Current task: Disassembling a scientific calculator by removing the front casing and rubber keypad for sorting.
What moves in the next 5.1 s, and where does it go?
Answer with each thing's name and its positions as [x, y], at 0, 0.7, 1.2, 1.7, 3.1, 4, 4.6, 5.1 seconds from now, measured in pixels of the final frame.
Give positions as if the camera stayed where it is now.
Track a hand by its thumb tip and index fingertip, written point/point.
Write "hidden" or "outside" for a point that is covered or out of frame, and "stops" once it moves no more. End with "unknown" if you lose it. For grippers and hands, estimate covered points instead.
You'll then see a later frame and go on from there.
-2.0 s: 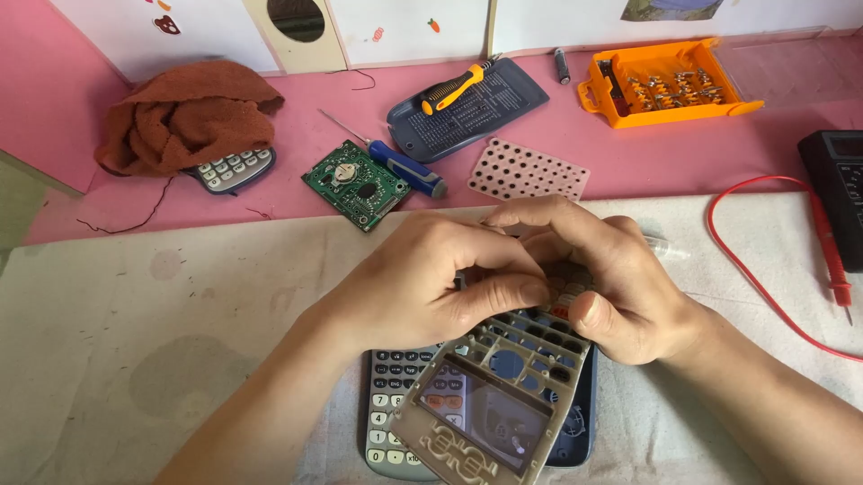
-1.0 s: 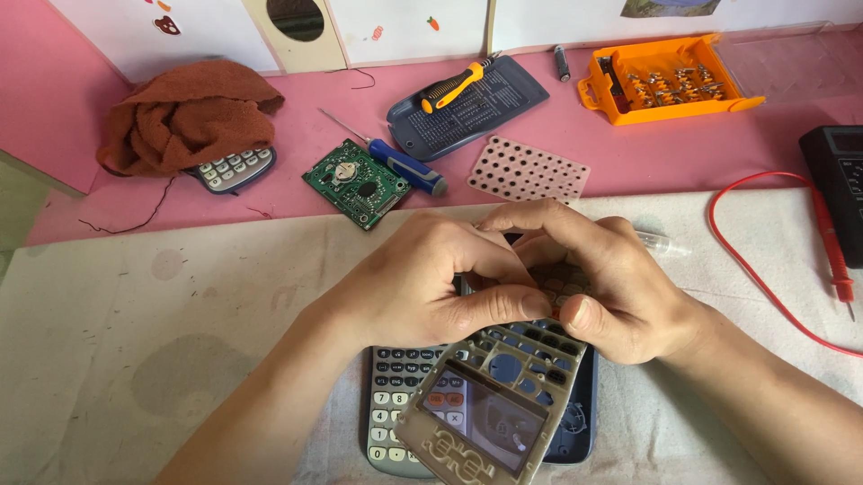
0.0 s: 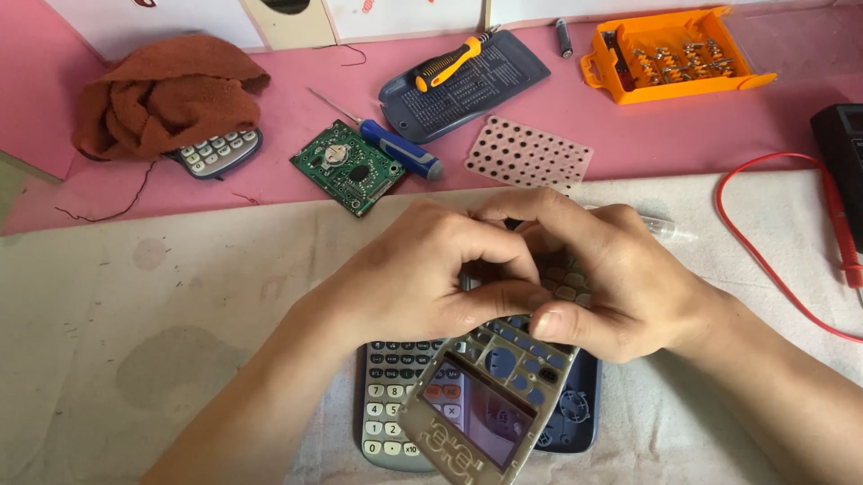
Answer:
silver calculator front casing with keys: [504, 356] [534, 341] [677, 237] [722, 154] [652, 171] [664, 162] [681, 140] [638, 186]
left hand: [549, 307]/[531, 299] [506, 300]/[563, 295] [347, 172]/[507, 190] [431, 168]/[518, 193] [520, 303]/[549, 302] [495, 282]/[553, 278] [536, 240]/[525, 252] [567, 258]/[531, 157]
right hand: [535, 326]/[486, 219] [705, 331]/[536, 193] [846, 111]/[581, 121] [846, 81]/[593, 109] [720, 185]/[571, 143] [701, 180]/[581, 117] [704, 152]/[587, 125] [734, 118]/[570, 148]

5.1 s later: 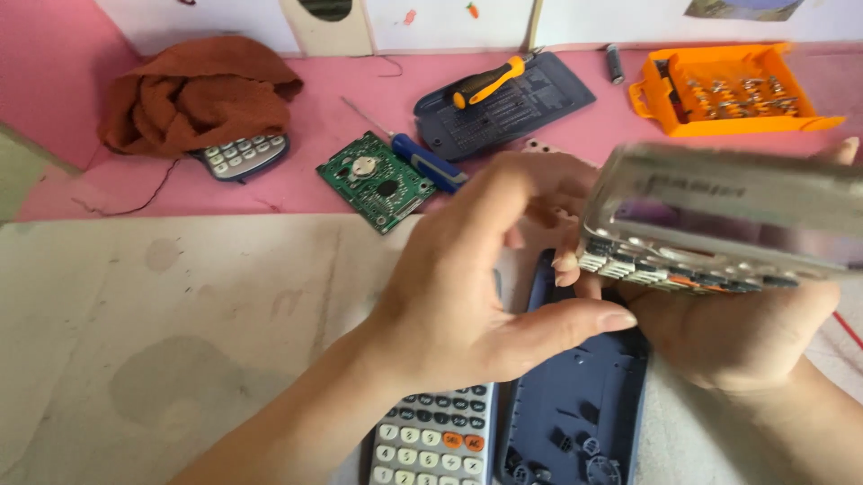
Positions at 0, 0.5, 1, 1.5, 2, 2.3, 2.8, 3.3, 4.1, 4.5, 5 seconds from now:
silver calculator front casing with keys: [715, 236] [654, 314] [591, 369] [611, 372] [601, 356] [600, 361] [597, 353] [592, 356] [606, 370] [612, 377] [613, 372]
left hand: [626, 312]/[595, 194] [607, 305]/[619, 274] [600, 353]/[625, 315] [627, 332]/[657, 307] [616, 309]/[649, 291] [614, 313]/[644, 297] [601, 302]/[634, 290] [599, 299]/[628, 290] [612, 306]/[631, 301] [617, 307]/[628, 305] [615, 301]/[624, 304]
right hand: [849, 169]/[631, 185] [771, 214]/[578, 205] [773, 351]/[596, 215] outside/[702, 120] [742, 227]/[645, 132] [691, 244]/[637, 142] [707, 236]/[640, 147] [683, 239]/[633, 158] [635, 259]/[596, 189] [619, 260]/[586, 203] [612, 244]/[582, 192]

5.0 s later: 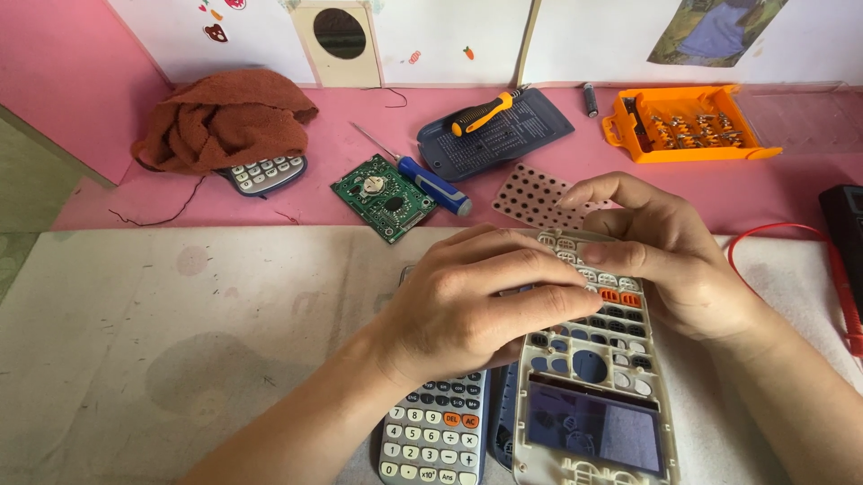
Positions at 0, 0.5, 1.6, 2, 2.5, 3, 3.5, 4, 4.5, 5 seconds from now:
silver calculator front casing with keys: [589, 356] [592, 357] [590, 350] [589, 349] [586, 353] [582, 354] [582, 358] [581, 359] [599, 365] [602, 368]
left hand: [587, 294]/[595, 297] [589, 296]/[599, 300] [580, 290]/[607, 286] [582, 288]/[606, 286] [586, 292]/[611, 288] [572, 286]/[602, 303] [573, 297]/[589, 314] [570, 300]/[588, 311] [585, 303]/[596, 314] [555, 294]/[599, 312]
right hand: [588, 253]/[564, 209] [581, 256]/[558, 206] [607, 219]/[565, 186] [607, 219]/[565, 191] [603, 223]/[558, 191] [600, 223]/[559, 192] [587, 241]/[547, 206] [584, 245]/[546, 206] [582, 269]/[541, 216] [580, 286]/[539, 241]

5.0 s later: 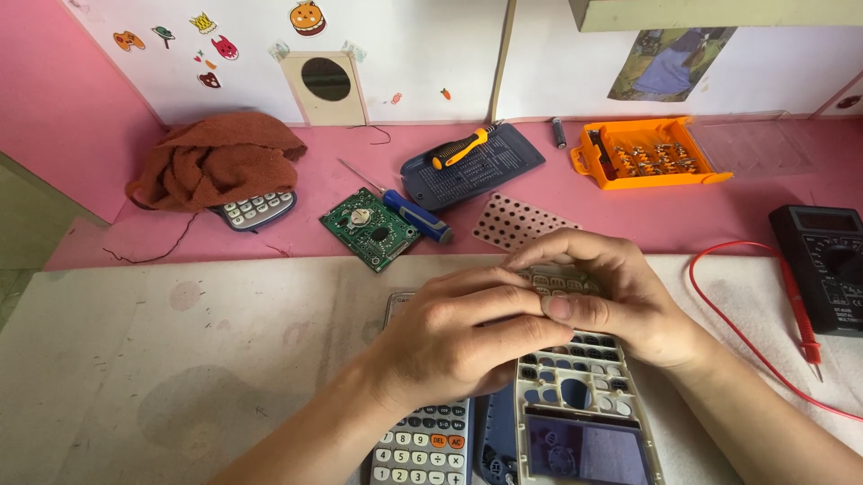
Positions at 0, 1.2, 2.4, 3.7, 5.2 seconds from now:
silver calculator front casing with keys: [573, 380] [569, 391] [558, 395] stops
left hand: [529, 313]/[567, 327] [551, 323]/[573, 330] [546, 334]/[573, 338] [541, 325]/[569, 333] [542, 319]/[571, 330]
right hand: [550, 304]/[513, 264] [543, 301]/[520, 284] [529, 296]/[512, 297] stops

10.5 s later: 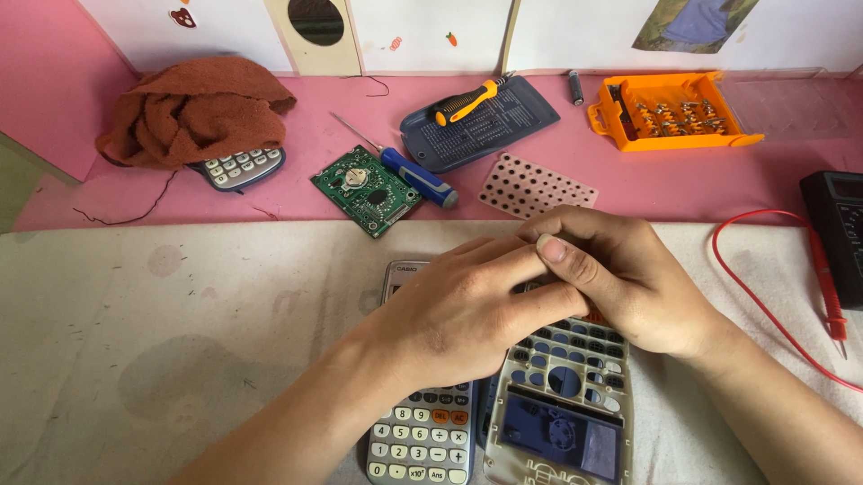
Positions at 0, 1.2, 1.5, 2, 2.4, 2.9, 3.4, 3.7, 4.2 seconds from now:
silver calculator front casing with keys: [565, 370] [566, 371] [565, 371] [565, 371] [563, 369] [549, 351] [537, 344] [542, 307] [538, 233]
left hand: [545, 293]/[593, 292] [531, 291]/[593, 292] [533, 293]/[589, 293] [539, 293]/[592, 296] [569, 293]/[580, 300] [564, 289]/[583, 287] [553, 289]/[571, 288] [549, 289]/[547, 227] [549, 317]/[530, 166]
right hand: [543, 246]/[517, 249] [542, 241]/[509, 248] [543, 241]/[510, 250] [542, 245]/[516, 250] [552, 245]/[532, 244] [583, 284]/[533, 227] [617, 445]/[535, 227] [575, 404]/[564, 209] [557, 309]/[570, 182]

